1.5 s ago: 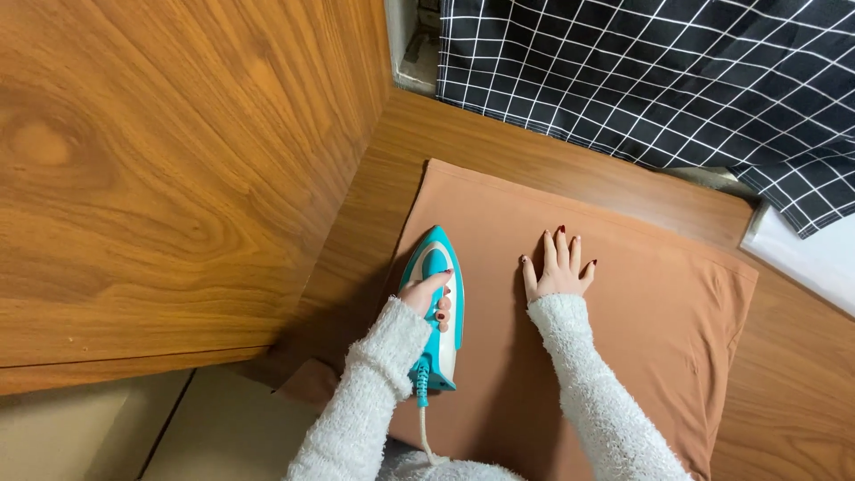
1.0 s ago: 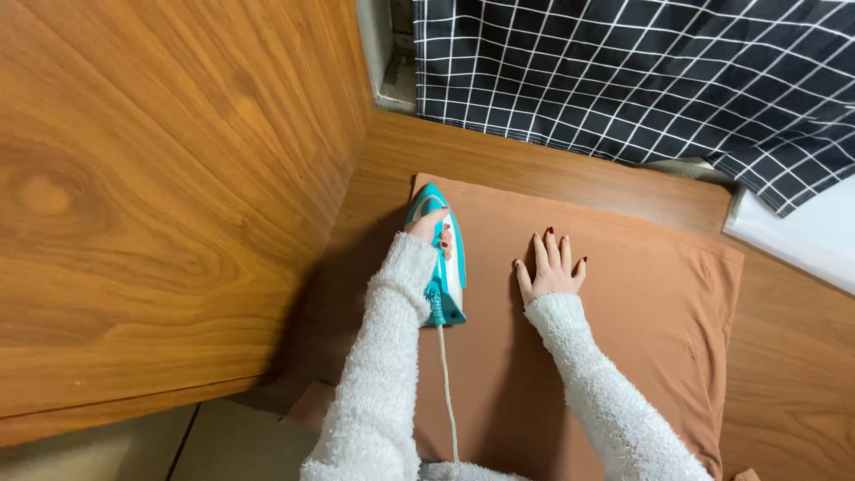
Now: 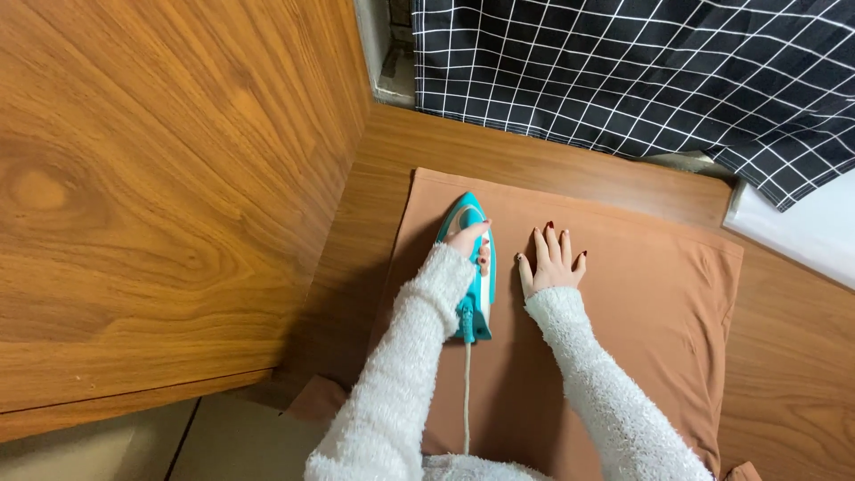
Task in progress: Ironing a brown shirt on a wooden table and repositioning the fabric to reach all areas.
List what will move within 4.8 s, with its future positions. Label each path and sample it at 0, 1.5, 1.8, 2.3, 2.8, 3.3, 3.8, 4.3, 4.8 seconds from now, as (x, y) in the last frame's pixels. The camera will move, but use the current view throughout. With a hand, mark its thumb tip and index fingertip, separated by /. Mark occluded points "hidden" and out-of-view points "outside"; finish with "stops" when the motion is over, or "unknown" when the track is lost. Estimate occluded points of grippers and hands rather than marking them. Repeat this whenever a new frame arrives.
teal and white iron: (468, 266) (510, 260) (503, 257) (543, 268) (586, 283) (631, 285) (643, 296) (693, 312) (698, 362)
left hand: (496, 227)/(488, 244) (513, 207)/(495, 241) (476, 222)/(467, 199) (478, 218)/(467, 192) (478, 219)/(468, 192) (478, 219)/(469, 193) (532, 232)/(511, 201) (590, 252)/(577, 219) (590, 252)/(576, 219)
right hand: (522, 255)/(536, 231) (517, 248)/(517, 257) (493, 217)/(490, 229) (549, 232)/(550, 243) (582, 253)/(588, 264) (640, 251)/(642, 259) (647, 266)/(652, 277) (711, 281)/(712, 291) (710, 337)/(707, 349)

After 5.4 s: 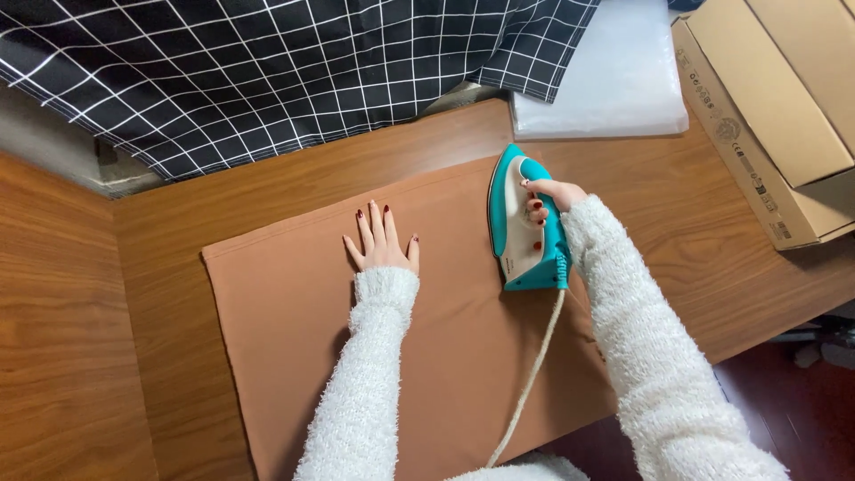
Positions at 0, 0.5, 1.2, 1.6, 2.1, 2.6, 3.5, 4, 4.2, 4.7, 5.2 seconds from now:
teal and white iron: (528, 220) (545, 272) (539, 246) (553, 255) (547, 218) (561, 261) (553, 300) (524, 219) (527, 222) (540, 303) (525, 221)
left hand: (413, 238)/(386, 212) (463, 236)/(439, 207) stops
right hand: (524, 188)/(530, 198) (541, 248)/(549, 257) (532, 223)/(538, 234) (545, 230)/(552, 240) (541, 189)/(549, 199) (554, 234)/(560, 245) (548, 284)/(559, 296) (517, 183)/(522, 193) (521, 195)/(528, 207) (533, 287)/(544, 301) (522, 188)/(525, 198)

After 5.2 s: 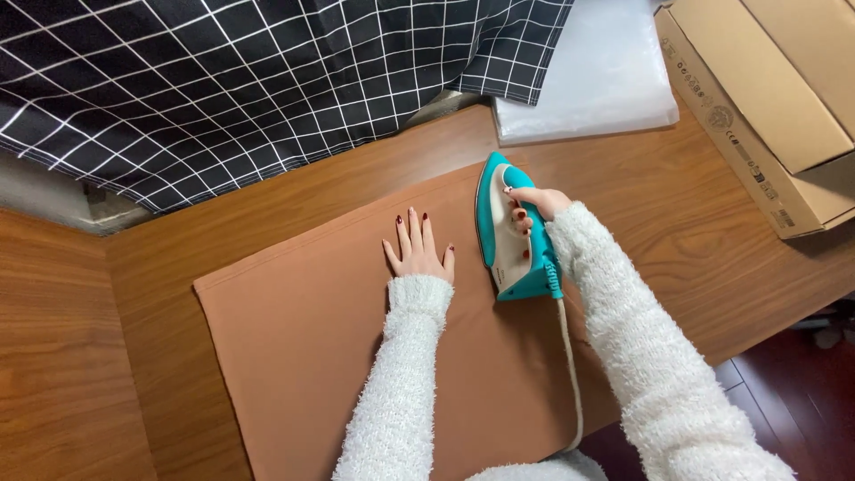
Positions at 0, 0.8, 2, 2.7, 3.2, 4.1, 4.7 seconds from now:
teal and white iron: (513, 228) (523, 264) (517, 234) (547, 295) (533, 223) (516, 238) (518, 308)
right hand: (508, 195)/(512, 206) (515, 234)/(518, 244) (509, 198)/(515, 209) (544, 269)/(546, 280) (525, 187)/(531, 197) (510, 204)/(513, 214) (511, 287)/(516, 298)

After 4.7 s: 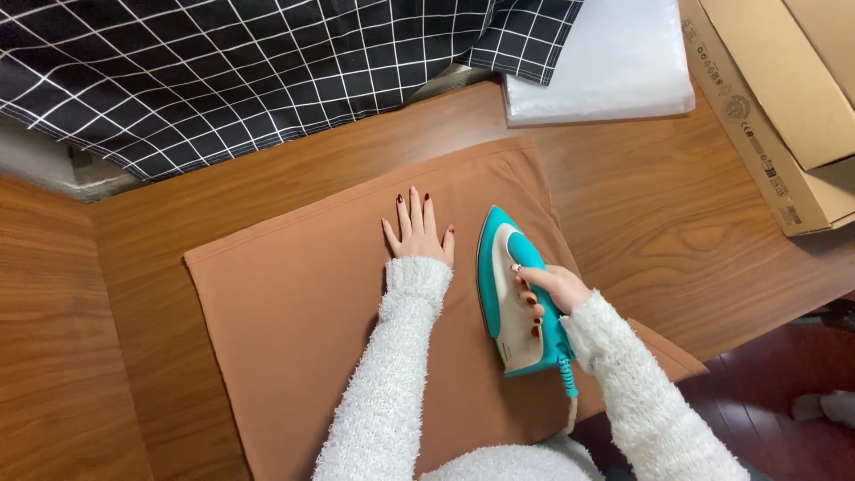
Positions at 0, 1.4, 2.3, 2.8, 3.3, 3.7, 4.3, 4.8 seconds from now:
teal and white iron: (518, 294) (500, 287) (484, 237) (483, 233) (358, 268) (410, 284) (400, 285) (312, 339)
left hand: (449, 229)/(427, 200) (433, 230)/(425, 202) (492, 213)/(493, 231) (477, 203)/(498, 207) (340, 219)/(350, 236) (437, 244)/(436, 262) (412, 247)/(414, 261) (319, 301)/(324, 315)
right hand: (512, 272)/(516, 284) (490, 265)/(494, 274) (512, 169)/(525, 158) (501, 185)/(501, 157) (495, 184)/(499, 156) stops

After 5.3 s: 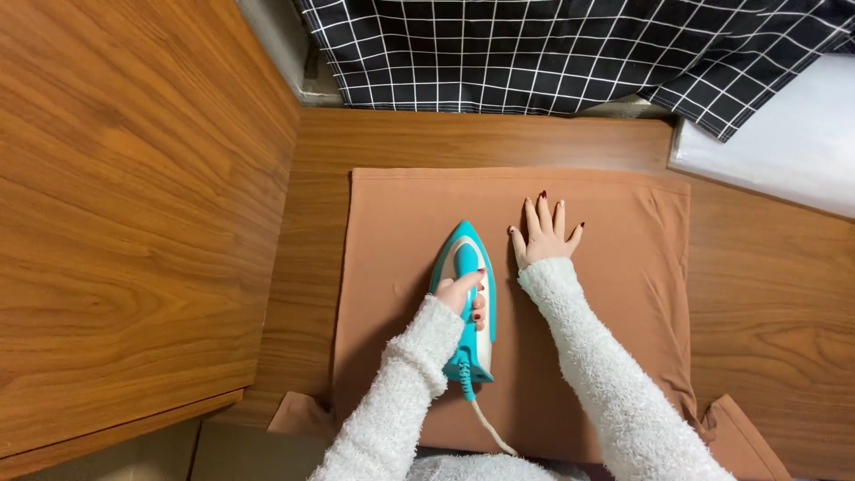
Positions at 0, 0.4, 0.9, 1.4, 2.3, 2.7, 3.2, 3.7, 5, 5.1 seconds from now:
teal and white iron: (464, 303) (366, 280) (386, 304) (371, 241) (403, 269) (402, 223) (435, 291) (440, 220) (466, 252) (473, 277)
left hand: (490, 272)/(481, 290) (370, 242)/(369, 260) (402, 273)/(401, 290) (379, 202)/(379, 219) (422, 234)/(417, 250) (422, 185)/(422, 199) (461, 263)/(454, 279) (471, 183)/(464, 200) (482, 218)/(472, 236) (490, 243)/(480, 261)

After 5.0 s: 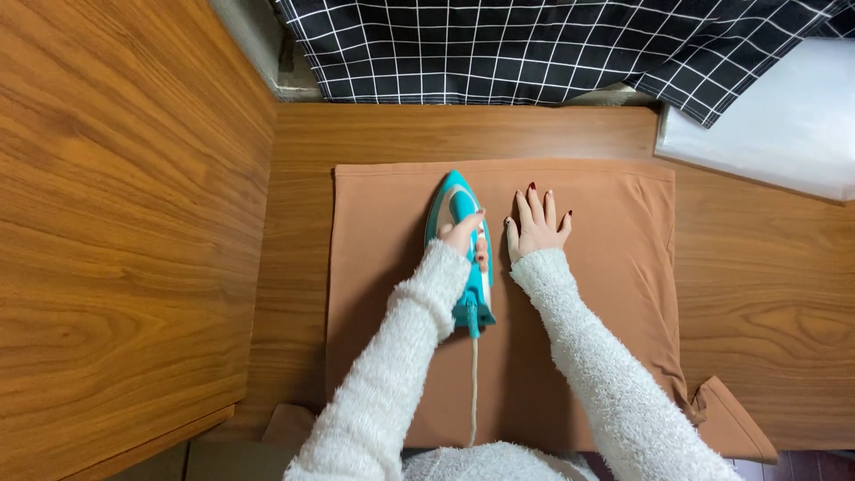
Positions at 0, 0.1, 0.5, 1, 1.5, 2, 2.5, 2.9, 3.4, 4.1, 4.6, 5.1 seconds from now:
teal and white iron: (460, 251) (468, 277) (484, 267) (499, 231) (492, 228) (563, 232) (616, 256) (616, 247) (677, 264) (640, 264) (650, 238) (642, 271)
left hand: (475, 216)/(464, 234) (485, 241)/(474, 259) (509, 229)/(498, 251) (496, 179)/(491, 215) (455, 210)/(442, 181) (456, 206)/(447, 179) (489, 209)/(470, 180) (547, 216)/(535, 185) stops
right hand: (510, 220)/(519, 194) (511, 220)/(519, 194) (519, 213)/(524, 194) (534, 201)/(525, 213) (484, 193)/(484, 200) (568, 198)/(567, 203) (618, 230)/(625, 239) (620, 215)/(627, 223) (685, 235)/(691, 245) (645, 234)/(649, 244) (655, 214)/(658, 225) (645, 243)/(649, 254)

